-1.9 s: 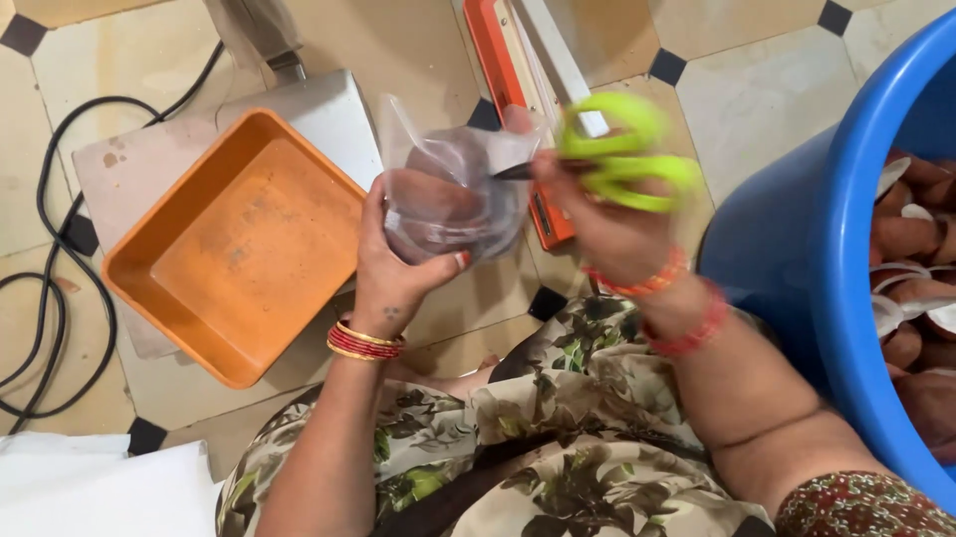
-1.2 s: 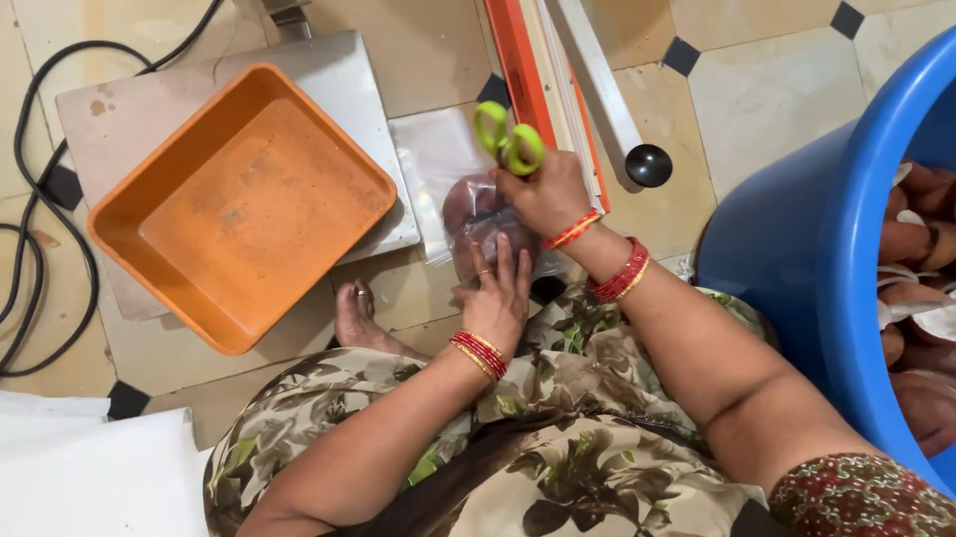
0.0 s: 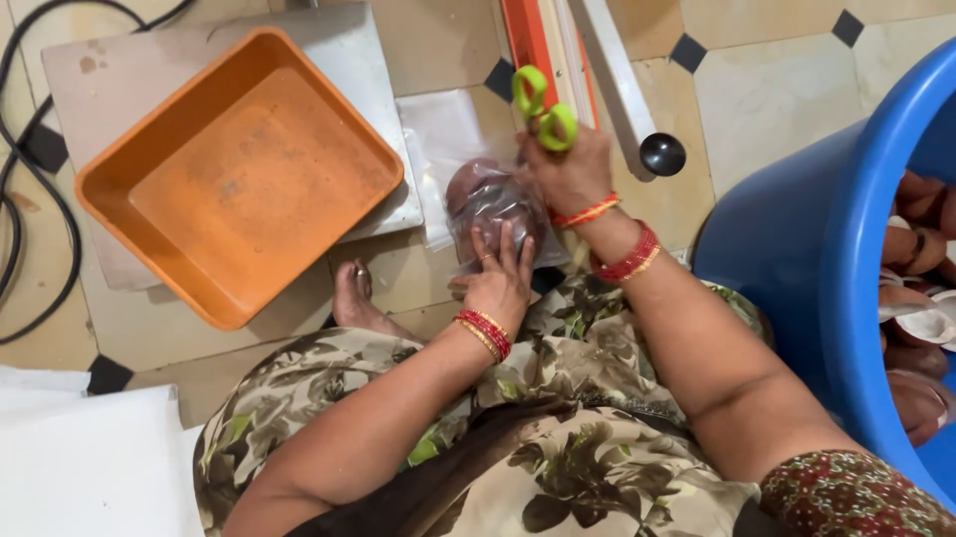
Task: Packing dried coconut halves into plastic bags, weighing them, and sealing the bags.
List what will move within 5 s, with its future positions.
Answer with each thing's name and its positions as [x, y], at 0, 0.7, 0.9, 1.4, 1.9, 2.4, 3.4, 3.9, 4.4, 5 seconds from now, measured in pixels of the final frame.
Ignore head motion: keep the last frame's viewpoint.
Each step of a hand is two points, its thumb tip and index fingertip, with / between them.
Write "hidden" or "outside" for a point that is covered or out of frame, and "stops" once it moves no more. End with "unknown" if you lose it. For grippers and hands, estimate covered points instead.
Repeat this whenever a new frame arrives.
clear plastic bag filled with coconut halves: [494, 204] [498, 213] [493, 212] [492, 210] [491, 209] [493, 215] [471, 214] [494, 271] hidden hidden
green-handled scissors: [541, 119] [579, 186] [572, 191] [542, 190] [558, 181] [567, 161] [513, 163] [545, 154] [546, 172] [485, 228]
left hand: [509, 277]/[528, 234] [519, 282]/[511, 240] [512, 287]/[512, 253] [490, 283]/[492, 249] [485, 322]/[484, 214] [481, 315]/[482, 219] [489, 239]/[466, 236] [482, 305]/[478, 285] outside [327, 112]/[298, 12]
right hand: [523, 135]/[536, 132] [559, 191]/[570, 188] [554, 195]/[562, 192] [517, 212]/[527, 211] [528, 185]/[538, 186] [532, 174]/[540, 179] [509, 177]/[523, 175] [534, 168]/[543, 164] [531, 168]/[525, 168] [491, 214]/[487, 213]

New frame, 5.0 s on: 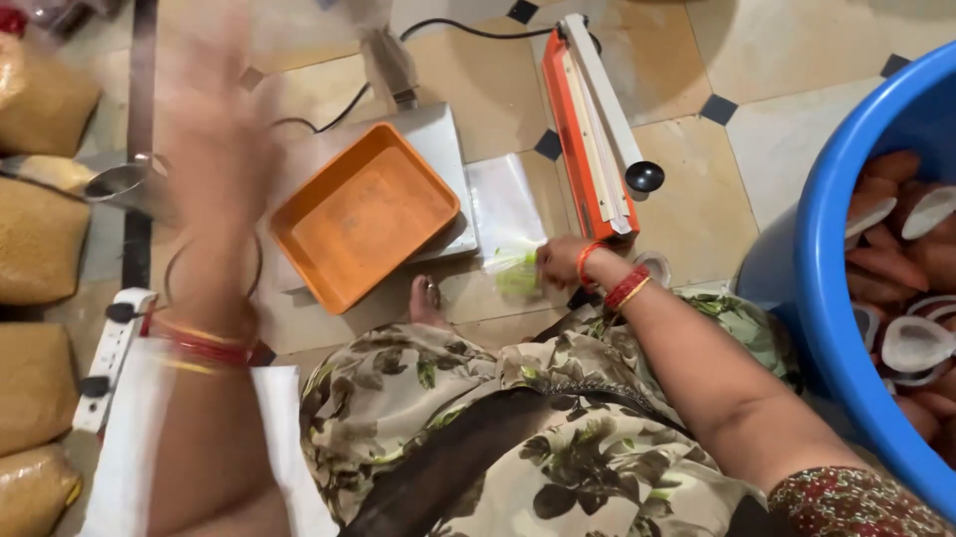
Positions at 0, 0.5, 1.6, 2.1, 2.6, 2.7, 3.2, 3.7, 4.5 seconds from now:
green-handled scissors: [526, 268] [515, 311] [515, 311] [515, 311] hidden hidden hidden hidden hidden
empty clear plastic bag: [503, 206] [491, 205] [491, 188] [449, 192] [526, 228] [549, 245] [600, 333] [595, 321] [606, 322]
left hand: [370, 155]/[354, 109] [450, 220]/[448, 206] [453, 200]/[467, 211] [472, 224]/[456, 246] [512, 278]/[503, 276] [524, 297]/[536, 285] [506, 333]/[542, 291] [502, 336]/[543, 287] [514, 332]/[552, 288]
right hand: [540, 263]/[538, 264] [511, 234]/[531, 213] [567, 186]/[567, 188] [550, 187]/[553, 177] [558, 246]/[525, 224] [571, 260]/[560, 258] [786, 278]/[771, 263] [883, 260]/[887, 241] outside

